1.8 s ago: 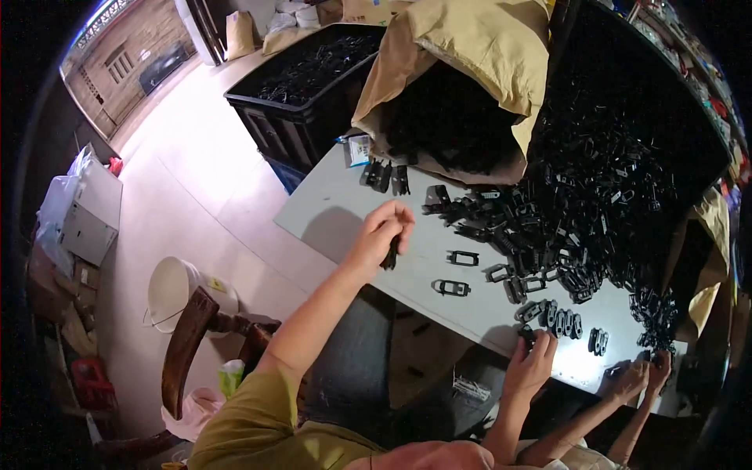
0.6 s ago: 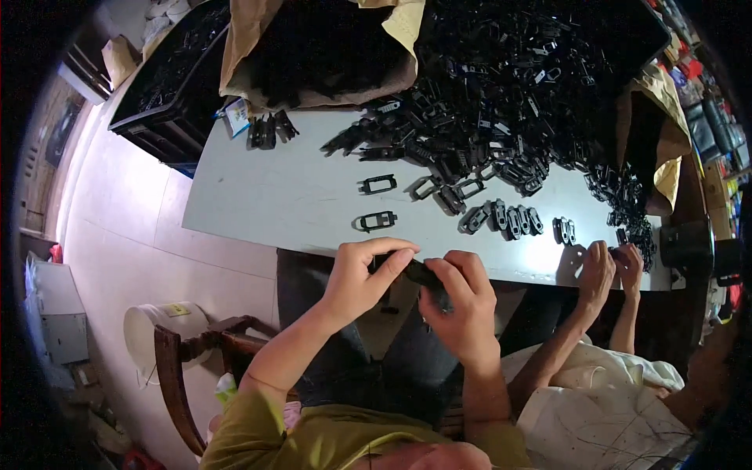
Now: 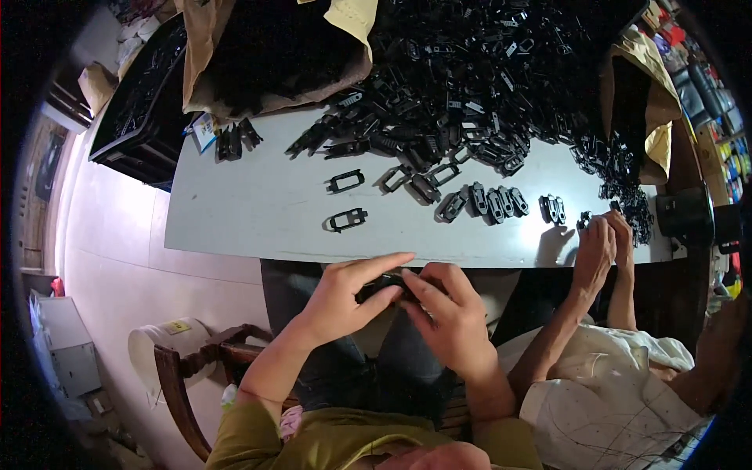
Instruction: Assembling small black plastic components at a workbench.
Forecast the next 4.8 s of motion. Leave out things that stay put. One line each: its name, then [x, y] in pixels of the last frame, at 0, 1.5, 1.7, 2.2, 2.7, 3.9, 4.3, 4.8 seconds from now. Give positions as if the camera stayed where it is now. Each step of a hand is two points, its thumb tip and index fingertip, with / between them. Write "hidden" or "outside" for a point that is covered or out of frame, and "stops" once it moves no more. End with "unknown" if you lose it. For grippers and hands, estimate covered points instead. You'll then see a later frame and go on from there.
long black plastic clip body: hidden [363, 218] [373, 246] [379, 268] [290, 184] hidden hidden hidden
black oval plastic piece: [451, 207] [430, 243] [403, 252] [409, 273] [300, 195] hidden hidden hidden
long black plastic clip body: hidden [294, 133] [294, 133] [294, 133] [294, 133] [390, 247] [387, 260] [385, 264]
black oval plastic piece: [478, 199] [478, 199] [478, 199] [478, 199] [478, 199] [416, 253] [417, 262] [414, 278]
left hand: [397, 290]/[409, 251] [350, 227]/[354, 199] [372, 259]/[379, 229] [393, 272]/[396, 249] [296, 167]/[299, 163] [394, 245]/[399, 230] [399, 262]/[403, 244] [404, 264]/[406, 242]
right hand: [408, 301]/[411, 273] [430, 254]/[433, 230] [410, 267]/[407, 237] [403, 286]/[413, 266] [470, 213]/[483, 195] [421, 268]/[420, 239] [426, 276]/[415, 247] [405, 292]/[417, 267]

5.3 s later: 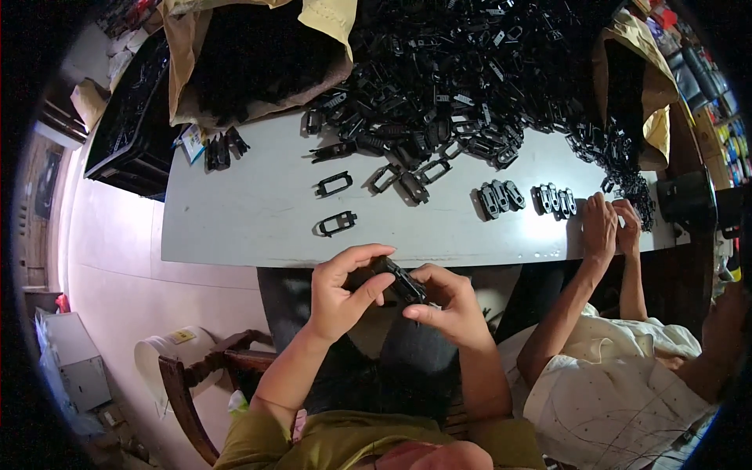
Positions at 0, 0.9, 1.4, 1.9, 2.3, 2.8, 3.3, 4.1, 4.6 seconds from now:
long black plastic clip body: [374, 273] [374, 282] [338, 301] hidden hidden hidden hidden hidden hidden
black oval plastic piece: [407, 286] [401, 284] [346, 316] hidden hidden hidden hidden hidden hidden
long black plastic clip body: hidden hidden hidden [213, 169] [273, 162] [290, 198] [376, 259] [374, 267] [372, 291]
black oval plastic piece: [489, 201] [489, 201] [489, 201] [446, 226] [444, 225] [447, 229] [405, 271] [408, 283] [406, 305]
long black plastic clip body: hidden hidden hidden [221, 151] [272, 129] [265, 165] stops
left hand: [393, 279]/[389, 249] [390, 279]/[391, 253] [347, 278]/[346, 287] [232, 169]/[217, 156] [274, 177]/[265, 155] [279, 202]/[279, 189] [351, 253]/[363, 240] [374, 278]/[363, 267] [378, 302]/[368, 272]
right hand: [403, 308]/[408, 289] [405, 300]/[404, 296] [477, 220]/[488, 201] [446, 222]/[457, 202] [447, 220]/[456, 202] [449, 230]/[461, 209] [407, 286]/[405, 255] [406, 300]/[412, 257] [393, 323]/[406, 307]

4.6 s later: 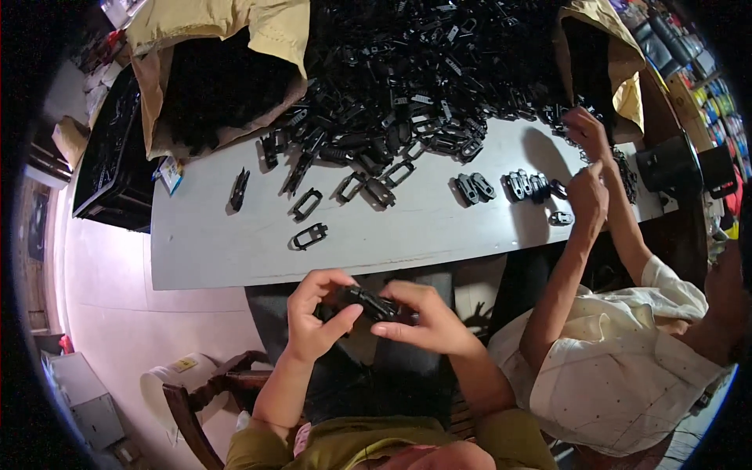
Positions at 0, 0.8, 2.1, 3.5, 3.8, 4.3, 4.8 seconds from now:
long black plastic clip body: [239, 189] [234, 194] [366, 283] [352, 282] [353, 289] [284, 257] hidden
black oval plastic piece: [466, 189] [437, 201] [428, 208] [377, 280] [380, 288] [301, 266] hidden
black oval plastic piece: [483, 187] [483, 187] [483, 187] [483, 187] [483, 187] [483, 187] [438, 226]
left hand: [358, 307]/[345, 279] [251, 213]/[239, 202] [362, 290]/[362, 266] [362, 291]/[364, 263] [367, 293]/[367, 268] [292, 243]/[287, 239] [283, 167]/[275, 149]
right hand: [374, 326]/[385, 309] [436, 215]/[435, 200] [433, 210]/[431, 192] [390, 289]/[376, 264] [381, 299]/[391, 273] [479, 189]/[486, 171] [437, 229]/[443, 215]

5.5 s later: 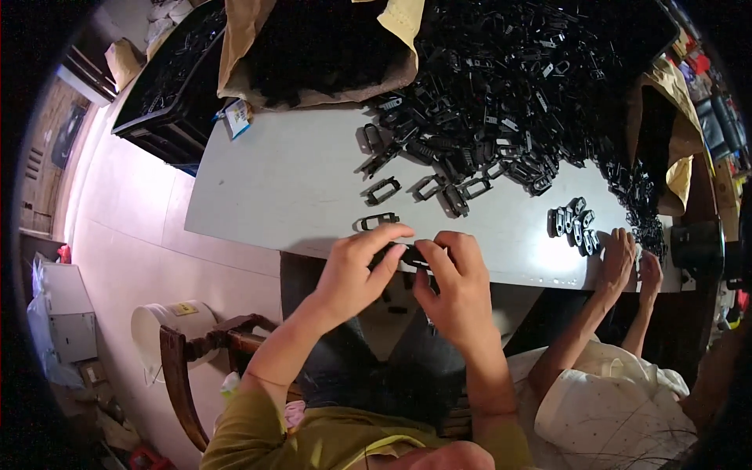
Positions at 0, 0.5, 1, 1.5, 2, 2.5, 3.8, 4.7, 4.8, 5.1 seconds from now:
long black plastic clip body: [394, 253] [398, 282] hidden hidden hidden hidden hidden hidden hidden hidden
black oval plastic piece: [418, 257] [430, 290] hidden hidden hidden hidden hidden hidden hidden hidden
bunch of black oval plastic pieces: [573, 226] [573, 226] [574, 221] [509, 222] stops
long black plastic clip body: [378, 161] [378, 161] [378, 161] [378, 161] [385, 155] [401, 257] [409, 272] [393, 276] [392, 278] [390, 288]
black oval plastic piece: hidden hidden hidden hidden [476, 246] [464, 258] [426, 276] [412, 289] [412, 291] [411, 299]
left hand: [401, 248]/[409, 230] [419, 291]/[422, 255] [401, 318]/[408, 286] [356, 134]/[364, 122] [383, 164]/[377, 151] [381, 261]/[393, 242] [419, 290]/[425, 249] [396, 286]/[405, 257] [394, 288]/[404, 260] [393, 296]/[404, 269]
right hand: [427, 274]/[423, 243] [417, 303]/[429, 277] [561, 214]/[586, 205] [482, 223]/[512, 194] [520, 251]/[525, 239] [464, 269]/[475, 246] [431, 302]/[434, 272] [411, 306]/[420, 300] [410, 308]/[418, 301] [405, 320]/[410, 304]

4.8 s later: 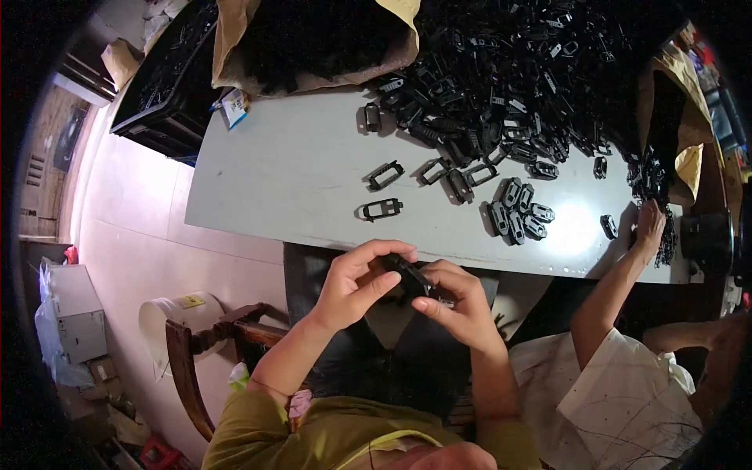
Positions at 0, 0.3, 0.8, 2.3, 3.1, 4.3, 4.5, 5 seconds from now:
handful of black plastic clip bodies: hidden hidden hidden [337, 109] [358, 143] stops
long black plastic clip body: hidden hidden hidden hidden [334, 136] [401, 253] [406, 258] [313, 227]
black oval plastic piece: hidden hidden hidden [502, 206] [476, 230] [429, 260] [434, 264] [328, 247]
left hand: [399, 278]/[408, 249] [397, 287]/[409, 258] [374, 112]/[378, 78] [361, 128]/[352, 97] [352, 128]/[352, 118] [407, 247]/[413, 229] [417, 264]/[421, 238] [331, 214]/[335, 210]
right hand: [415, 299]/[423, 291] [410, 311]/[415, 294] [488, 222]/[494, 199] [488, 222]/[492, 201] [472, 239]/[484, 226] [432, 277]/[426, 247] [430, 281]/[437, 249] [502, 245]/[514, 228]

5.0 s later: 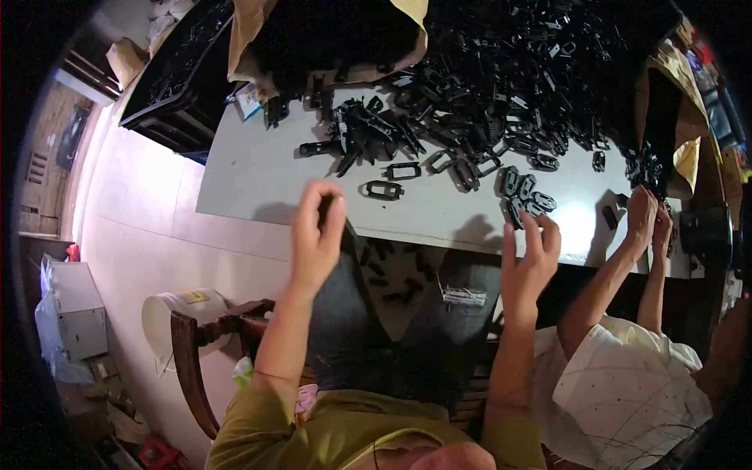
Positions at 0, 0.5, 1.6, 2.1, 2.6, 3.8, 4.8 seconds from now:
long black plastic clip body: hidden [348, 161] [409, 250] [390, 282] hidden hidden hidden
black oval plastic piece: [516, 213] [483, 224] [442, 256] [399, 291] hidden hidden hidden
long black plastic clip body: [318, 148] [318, 148] [318, 148] [318, 148] [298, 158] [408, 276] hidden
black oval plastic piece: hidden hidden [532, 212] [532, 212] [484, 218] [437, 283] hidden
black oval plastic piece: hidden hidden hidden hidden [540, 201] [540, 201] [509, 234]
left hand: [344, 200]/[348, 196] [343, 171]/[336, 158] [415, 260]/[429, 226] [389, 261]/[389, 266] [287, 164]/[288, 143] [425, 287]/[427, 261] [366, 190]/[370, 176]
right hand: [504, 232]/[515, 215] [481, 230]/[491, 213] [431, 274]/[435, 242] [500, 251]/[505, 235] [490, 228]/[497, 214] [424, 296]/[439, 281] [506, 243]/[513, 224]

